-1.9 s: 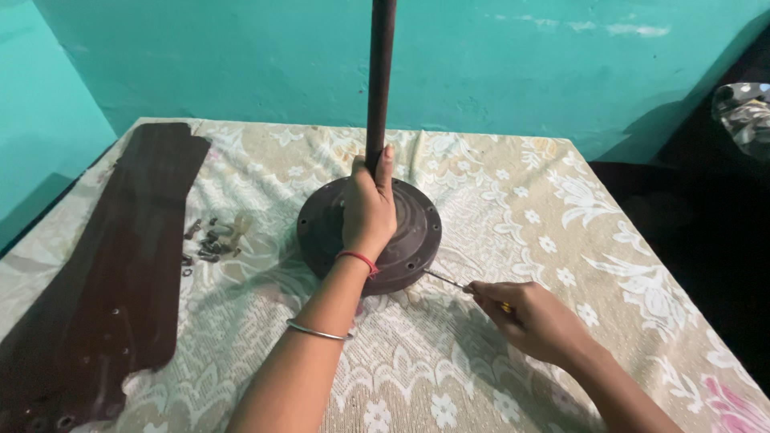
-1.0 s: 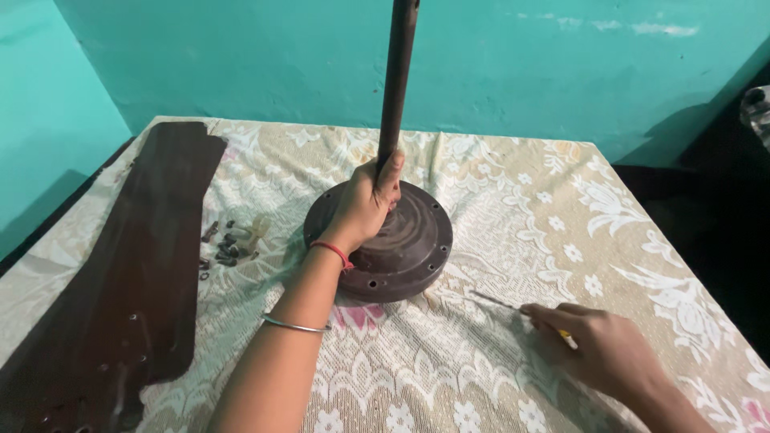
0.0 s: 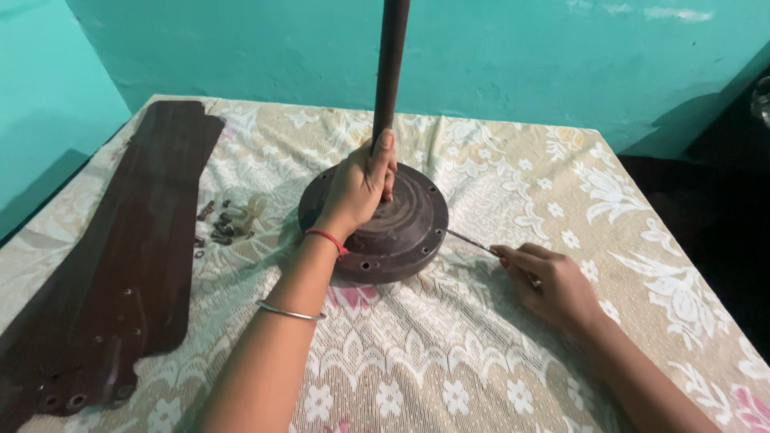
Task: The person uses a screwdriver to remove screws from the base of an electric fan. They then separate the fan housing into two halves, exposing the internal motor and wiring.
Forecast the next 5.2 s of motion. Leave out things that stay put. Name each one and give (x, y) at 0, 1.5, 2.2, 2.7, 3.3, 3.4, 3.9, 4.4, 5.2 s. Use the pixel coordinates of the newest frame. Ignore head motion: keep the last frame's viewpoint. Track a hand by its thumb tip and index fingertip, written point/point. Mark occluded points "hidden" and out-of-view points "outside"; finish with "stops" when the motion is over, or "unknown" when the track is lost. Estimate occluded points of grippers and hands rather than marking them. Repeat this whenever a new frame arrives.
yellow-handled screwdriver: (517, 267) (514, 262) (495, 274) (508, 258) (508, 258) (503, 261) (507, 263) (514, 263) (507, 274)
left hand: (387, 139)/(390, 171) (399, 152)/(392, 160) (398, 165)/(386, 163) (394, 198)/(372, 175) (391, 204)/(368, 176) stops
right hand: (508, 267)/(494, 250) (497, 258)/(488, 250) (479, 279)/(479, 270) (482, 258)/(503, 279) (485, 259)/(506, 265) (481, 262)/(499, 267) (479, 262)/(507, 280) (484, 258)/(508, 274) (475, 261)/(489, 282)

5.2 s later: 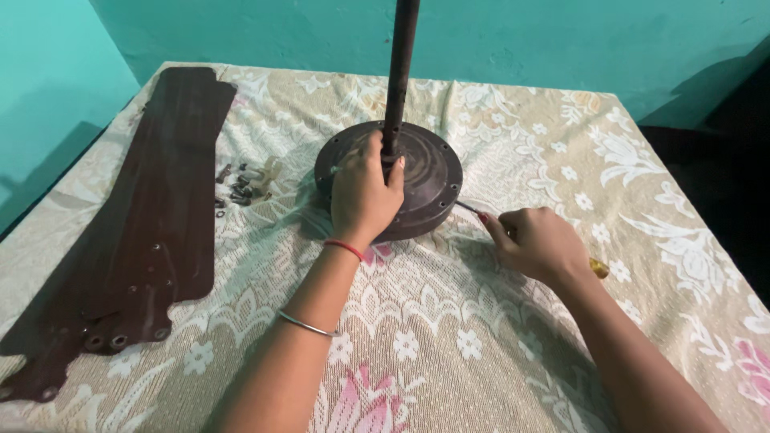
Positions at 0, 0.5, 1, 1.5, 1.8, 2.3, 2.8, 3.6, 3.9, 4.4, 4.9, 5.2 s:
yellow-handled screwdriver: (515, 232) (508, 231) (518, 227) (506, 239) (519, 226) (503, 236) (499, 244) (494, 236) (497, 234) (500, 229) (514, 229) (536, 260)
left hand: (398, 162)/(382, 139) (404, 160)/(380, 134) (403, 163)/(383, 136) (401, 166)/(385, 142) (399, 163)/(385, 140) (396, 163)/(380, 134) (395, 160)/(380, 134) (397, 165)/(383, 138) (416, 124)/(395, 131) (412, 98)/(397, 143) (419, 92)/(408, 135) (415, 90)/(403, 121)
right hand: (484, 219)/(497, 241) (478, 214)/(491, 242) (486, 214)/(495, 214) (483, 213)/(480, 237) (486, 213)/(492, 220) (487, 219)/(473, 225) (479, 226)/(466, 226) (480, 229)/(478, 222) (487, 239)/(476, 221) (480, 220)/(471, 211) (493, 221)/(488, 218) (510, 235)/(503, 247)

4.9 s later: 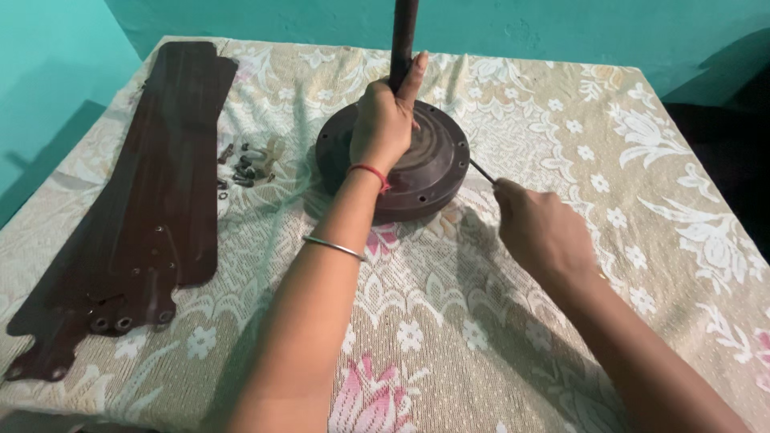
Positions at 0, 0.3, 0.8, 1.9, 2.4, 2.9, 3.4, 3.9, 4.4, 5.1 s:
yellow-handled screwdriver: (523, 210) (545, 243) (464, 223) (491, 231) (503, 226) (523, 224) (535, 218) (536, 223) (541, 224) (511, 235)
left hand: (427, 63)/(414, 111) (422, 61)/(409, 95) (358, 131)/(346, 113) (330, 136)/(330, 119) (334, 151)/(321, 129) (353, 145)/(347, 127) (355, 146)/(348, 129) (355, 146)/(349, 130) (357, 146)/(350, 130) (357, 143)/(349, 123)
right hand: (502, 201)/(496, 198) (518, 216)/(511, 229) (441, 187)/(442, 201) (464, 207)/(460, 214) (488, 222)/(482, 220) (495, 214)/(494, 211) (505, 211)/(499, 205) (508, 212)/(502, 209) (509, 216)/(499, 201) (488, 224)/(482, 215)

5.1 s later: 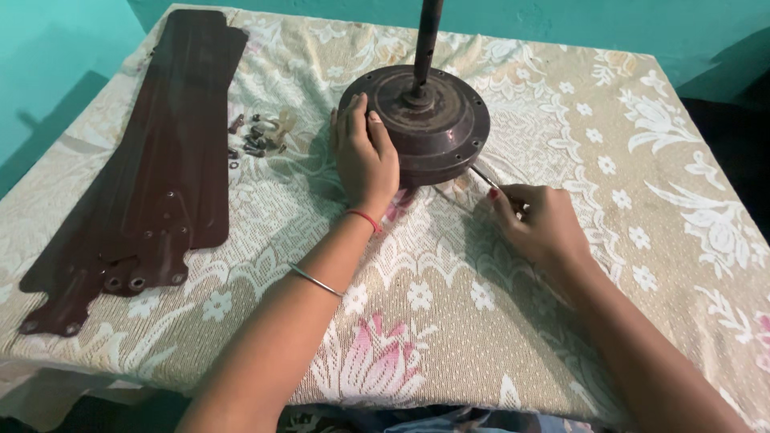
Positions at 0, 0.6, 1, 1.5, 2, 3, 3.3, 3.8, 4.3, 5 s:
yellow-handled screwdriver: (521, 210) (517, 208) (516, 213) (513, 216) (545, 199) (543, 211) (540, 219) (521, 206) (576, 208) (502, 238)
left hand: (374, 114)/(366, 95) (376, 115)/(369, 95) (376, 119)/(368, 98) (363, 109)/(357, 98) (386, 134)/(345, 121) (361, 123)/(345, 106) (361, 122)/(345, 104) (360, 125)/(338, 113) (366, 127)/(343, 110) (351, 113)/(350, 99)
right hand: (499, 199)/(493, 191) (497, 201)/(491, 198) (498, 199)/(492, 193) (495, 199)/(487, 198) (512, 180)/(510, 179) (509, 203)/(505, 191) (508, 205)/(502, 193) (501, 194)/(491, 188) (543, 209)/(536, 200) (455, 87)/(455, 71)

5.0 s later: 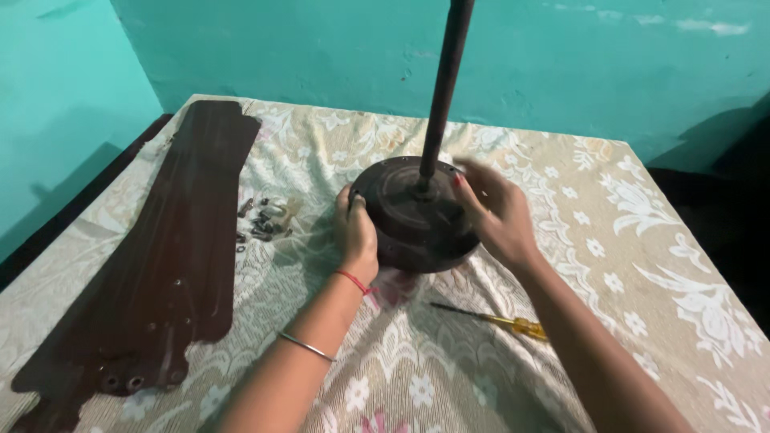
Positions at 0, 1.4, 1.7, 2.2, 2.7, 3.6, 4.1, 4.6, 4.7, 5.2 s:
fan housing half with rod and motor: (420, 204) (407, 182) (404, 177) (403, 164) (492, 169) (545, 201) (580, 177) (586, 184) (591, 188) (586, 190)
bowl-shaped fan housing half with silver ring: (419, 261) (395, 262) (394, 259) (372, 246) (410, 218) (425, 219) stops
left hand: (358, 196)/(356, 181) (336, 178)/(364, 170) (331, 179)/(362, 170) (328, 180)/(374, 176) (327, 177)/(366, 171) (360, 176)/(377, 176) (374, 187)/(381, 178) (366, 186)/(363, 176) (361, 188)/(357, 180) (356, 198)/(352, 189)
right hand: (456, 184)/(455, 166) (453, 126)/(431, 165) (458, 118)/(433, 165) (472, 104)/(442, 160) (628, 120)/(565, 170) (597, 151)/(569, 164) (598, 172)/(567, 170) (668, 201)/(609, 178) (700, 208)/(628, 181) (650, 234)/(622, 208)

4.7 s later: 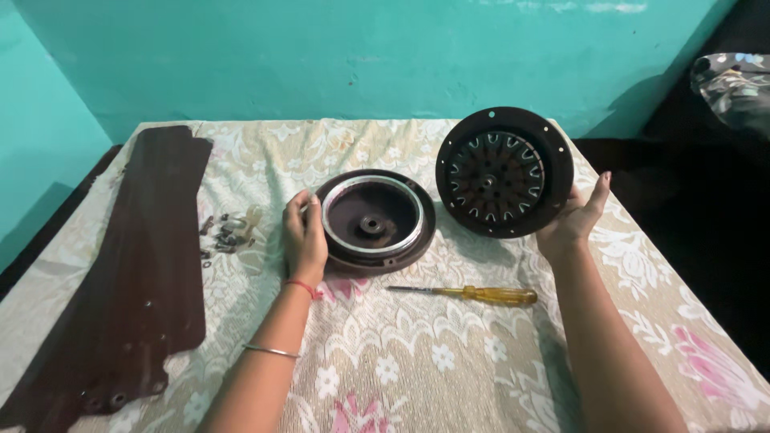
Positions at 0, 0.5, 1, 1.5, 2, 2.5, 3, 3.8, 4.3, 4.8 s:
yellow-handled screwdriver: (464, 292) (464, 292) (464, 292) (464, 292) (464, 292) (464, 292) (489, 273) (372, 190) (365, 199) (374, 194)
fan housing half with rod and motor: (504, 172) (504, 174) (488, 181) stops
left hand: (313, 199)/(310, 192) (309, 209)/(306, 201) (319, 219)/(301, 202) (299, 207)/(241, 176) (337, 237)/(309, 199) (318, 225)/(308, 207) (322, 226)/(313, 211) (365, 246)/(351, 209) (359, 240)/(344, 200) (359, 241)/(356, 204)
right hand: (607, 174)/(549, 158) (572, 203)/(551, 182) (560, 210)/(599, 195) (408, 232)/(452, 170) (375, 255)/(377, 225) (437, 260)/(446, 239) (517, 278)/(510, 260) (367, 191)/(368, 184) (361, 213)/(364, 199) (365, 213)/(371, 196)

